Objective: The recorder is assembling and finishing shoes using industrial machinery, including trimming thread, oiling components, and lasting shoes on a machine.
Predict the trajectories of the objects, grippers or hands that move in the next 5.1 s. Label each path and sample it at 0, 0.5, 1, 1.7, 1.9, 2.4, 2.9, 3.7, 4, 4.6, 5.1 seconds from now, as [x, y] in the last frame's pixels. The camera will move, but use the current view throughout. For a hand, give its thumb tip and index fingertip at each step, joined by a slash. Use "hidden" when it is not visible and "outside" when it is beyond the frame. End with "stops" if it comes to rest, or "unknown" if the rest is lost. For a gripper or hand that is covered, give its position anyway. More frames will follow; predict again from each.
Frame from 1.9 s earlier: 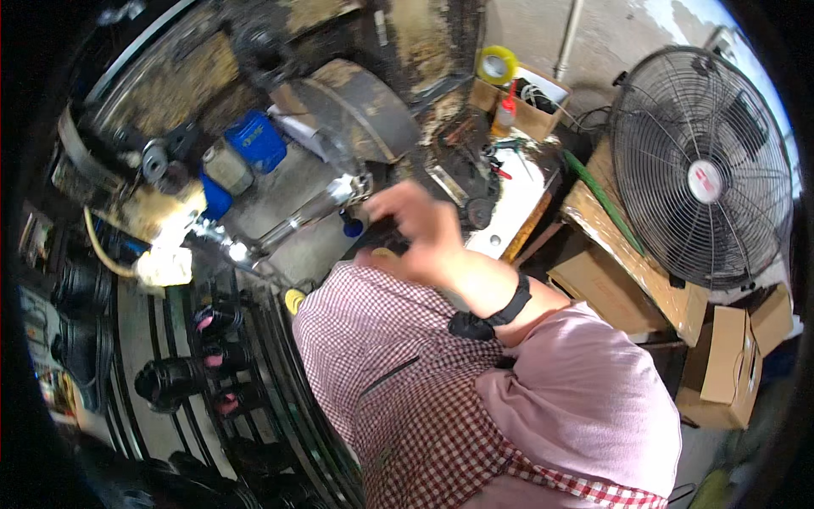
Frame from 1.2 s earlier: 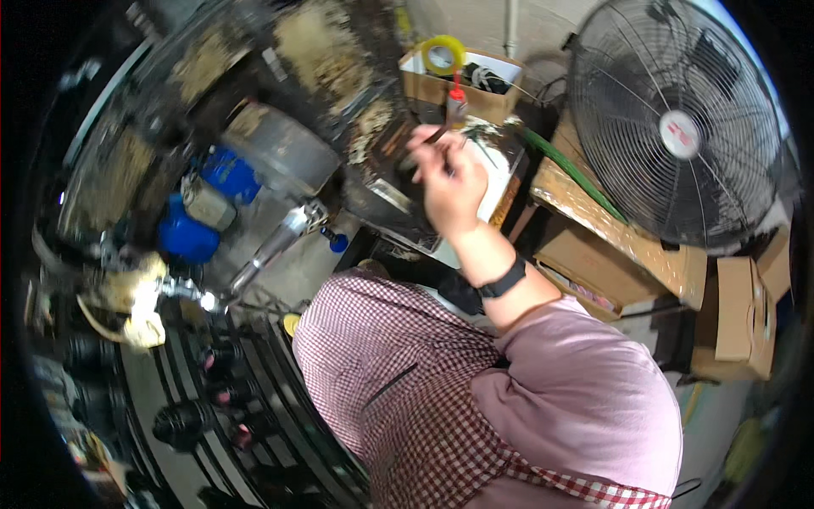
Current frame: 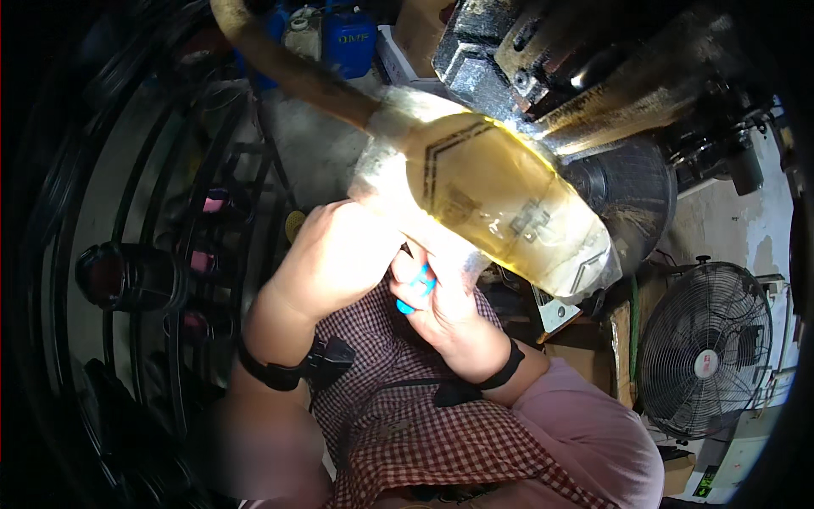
blue-handled thread snips: [417, 290] [393, 288] [451, 288] [586, 361] [605, 331] [574, 293] [600, 258] [589, 227] [672, 282] hidden hidden
round steel bobbin case: hidden hidden [407, 274] [592, 385] [609, 336] [583, 293] stops
long metal tweezers: hidden hidden hidden [523, 373] [497, 330] [626, 278] [626, 247] stops
left hand: [397, 243]/[405, 229] [397, 243]/[400, 156] [364, 285]/[372, 278] [550, 372]/[562, 370] [511, 342]/[513, 335] [642, 241]/[644, 236] [589, 266]/[618, 254] [498, 319]/[513, 313] [575, 317]/[600, 303] [614, 318]/[623, 319] [611, 304]/[619, 302]
right hand: [430, 233]/[405, 213] [412, 254]/[406, 228] [394, 300]/[409, 251] [554, 387]/[561, 362] [586, 334]/[589, 326] [564, 293]/[569, 289] [590, 254]/[593, 246] [585, 222]/[576, 227] [668, 280]/[656, 285] [580, 322]/[586, 312] [545, 313]/[551, 301]

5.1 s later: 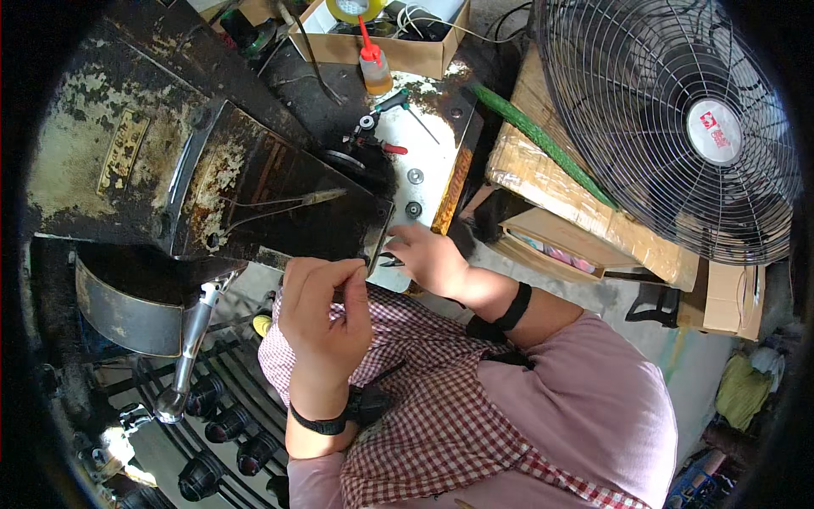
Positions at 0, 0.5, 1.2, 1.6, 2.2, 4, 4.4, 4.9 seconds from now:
blue-handled thread snips: hidden [431, 174] [454, 204] [467, 198] [456, 110] [377, 92] [370, 103] [367, 98]
empty metal bobbin: [415, 176] [412, 170] [376, 224] [395, 214] [412, 120] hidden hidden hidden
left hand: [357, 272]/[357, 267] [365, 240]/[360, 235] [373, 245]/[368, 233] [394, 261]/[390, 251] [398, 155]/[402, 149] [341, 120]/[333, 116] [332, 122]/[323, 118] [341, 118]/[327, 117]
right hand: [398, 263]/[393, 245] [426, 183]/[422, 167] [392, 242]/[390, 193] [412, 229]/[403, 188] [416, 125]/[408, 116] [354, 107]/[348, 110] [351, 118]/[344, 118] [354, 128]/[349, 125]

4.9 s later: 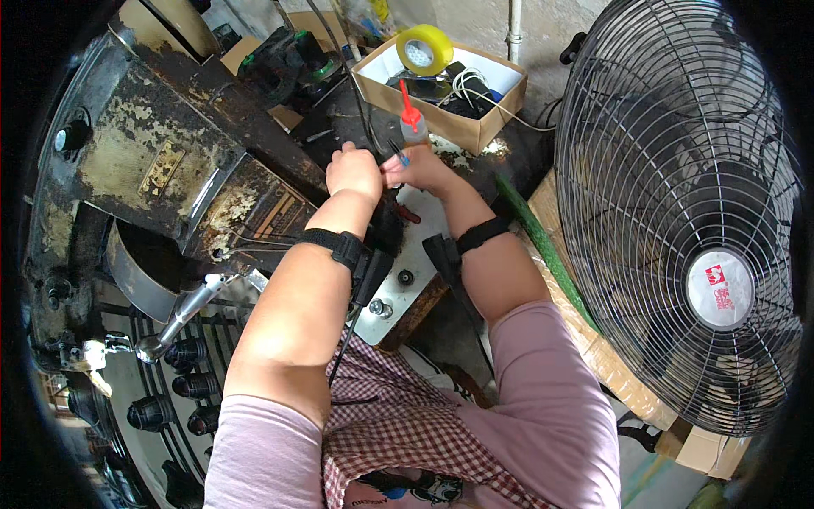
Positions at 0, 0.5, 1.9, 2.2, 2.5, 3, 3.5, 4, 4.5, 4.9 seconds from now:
blue-handled thread snips: [401, 157] [406, 164] [406, 298] [449, 328] [497, 313] [375, 350] [224, 380] [187, 387] [188, 404] [195, 405]
round steel bobbin case: [383, 309] hidden hidden [451, 308] [496, 282] [363, 345] [237, 381] [232, 410] [223, 416] [205, 399]
bobbin wound with dark thread: [406, 276] [406, 276] [406, 276] [406, 276] [363, 313] [294, 372] hidden hidden hidden hidden
left hand: [371, 170]/[360, 164] [422, 269]/[437, 238] [387, 318]/[400, 318] [412, 329]/[414, 339] [421, 279]/[415, 268] [312, 375]/[295, 360] [228, 411]/[201, 390] [214, 422]/[205, 412] [206, 424]/[197, 421] [191, 404]/[176, 401]
right hand: [380, 182]/[379, 177] [389, 181]/[389, 178] [400, 305]/[393, 289] [431, 323]/[427, 316] [492, 286]/[490, 285] [345, 357]/[344, 343] [222, 402]/[209, 382] [186, 397]/[183, 394] [192, 413]/[184, 410] [199, 421]/[191, 415]

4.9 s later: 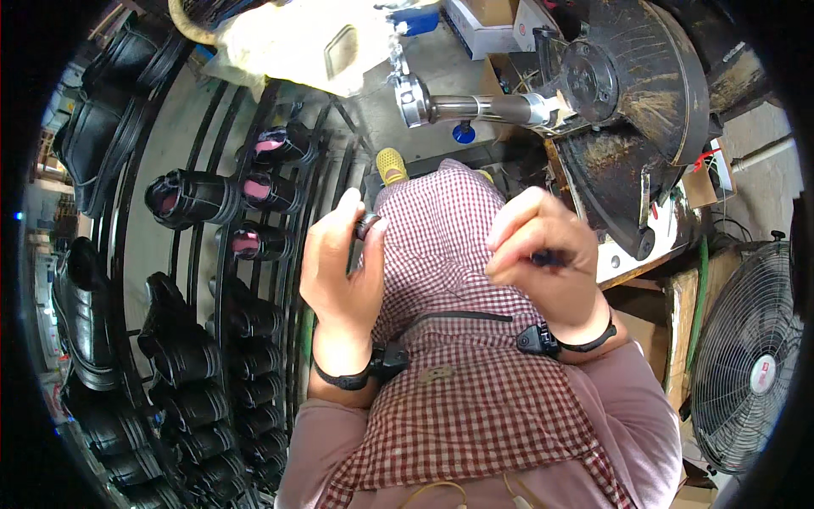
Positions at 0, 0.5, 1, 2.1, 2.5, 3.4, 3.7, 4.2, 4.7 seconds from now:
blue-handled thread snips: [544, 257] [558, 180] [408, 266] [396, 253] [433, 245] [477, 212] [483, 211] [484, 216] [478, 221]
round steel bobbin case: [368, 227] [361, 238] [348, 240] [367, 250] [374, 254] [418, 226] [423, 225] [421, 230] [412, 245]
left hand: [374, 226]/[357, 207] [368, 243]/[359, 231] [348, 255]/[345, 244] unknown
right hand: [483, 279]/[492, 264] [530, 170]/[532, 163] [392, 243]/[385, 272] [396, 252]/[392, 256] [383, 284]/[376, 227] [432, 242]/[401, 200] [434, 245]/[405, 199] [426, 259]/[407, 200] [422, 275]/[401, 215]

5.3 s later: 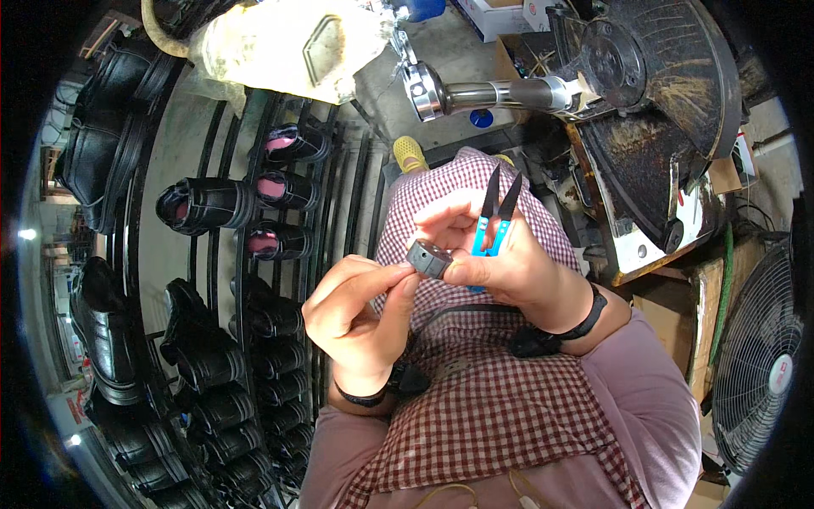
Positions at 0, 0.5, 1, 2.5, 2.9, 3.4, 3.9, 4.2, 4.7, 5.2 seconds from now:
blue-handled thread snips: [492, 227] [489, 229] [518, 243] [519, 282] [505, 258] [498, 245] [463, 254] [408, 133] [485, 269] [535, 315]
round steel bobbin case: [427, 260] [423, 264] [432, 249] [436, 266] [429, 263] [418, 248] [394, 248] [352, 253] [342, 269] [340, 296]
left hand: [410, 277]/[400, 266] [404, 276]/[396, 274] [429, 298]/[388, 265] [445, 282]/[438, 254] [440, 283]/[439, 249] [356, 268]/[376, 252] [382, 267]/[387, 223] [333, 269]/[345, 233] [324, 285]/[338, 252] [325, 313]/[334, 274]
right hand: [444, 283]/[420, 216] [438, 295]/[418, 222] [447, 283]/[473, 237] [455, 287]/[451, 267] [441, 283]/[437, 214] [426, 270]/[425, 237] [417, 257]/[398, 215] [419, 142]/[388, 87] [466, 226]/[435, 206] [487, 246]/[472, 232]

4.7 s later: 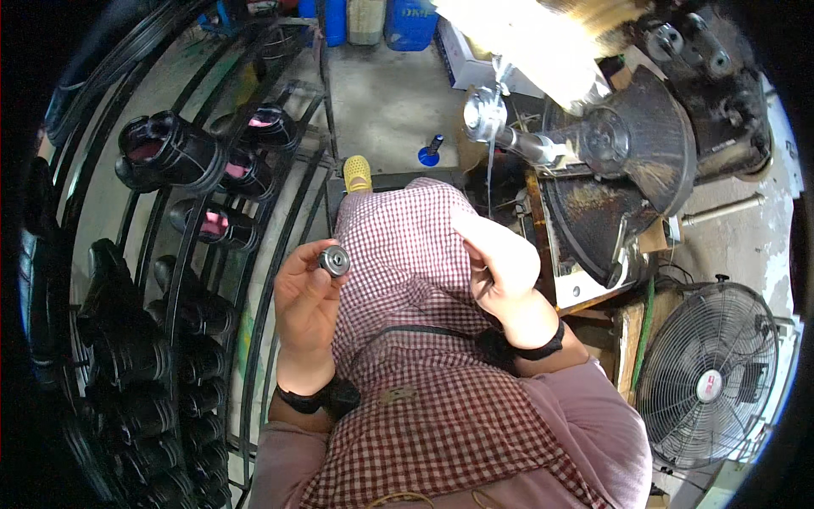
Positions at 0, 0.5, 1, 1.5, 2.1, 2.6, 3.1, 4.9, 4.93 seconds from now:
blue-handled thread snips: [485, 280] [548, 311] [590, 283] [563, 216] [513, 218] [510, 204] [519, 224] [458, 180] [455, 182]
round steel bobbin case: [334, 261] [337, 288] [351, 291] [367, 272] [433, 143] [467, 113] hidden hidden hidden
sewing machine thread strand: [490, 172] [525, 173] [539, 147] [516, 127] hidden hidden hidden [429, 118] [429, 119]
left hand: [315, 274]/[329, 243] [320, 304]/[330, 263] [336, 307]/[343, 266] [350, 284]/[358, 247] [432, 155]/[423, 133] [468, 128]/[467, 118] [467, 131]/[471, 107] [392, 146]/[392, 173] [392, 148]/[392, 174]
right hand: [465, 241]/[456, 215] [508, 255]/[516, 237] [557, 235]/[571, 222] [531, 191]/[529, 177] [492, 156]/[495, 155] [477, 147]/[487, 138] [497, 171]/[500, 162] [461, 157]/[440, 147] [459, 156]/[439, 146]

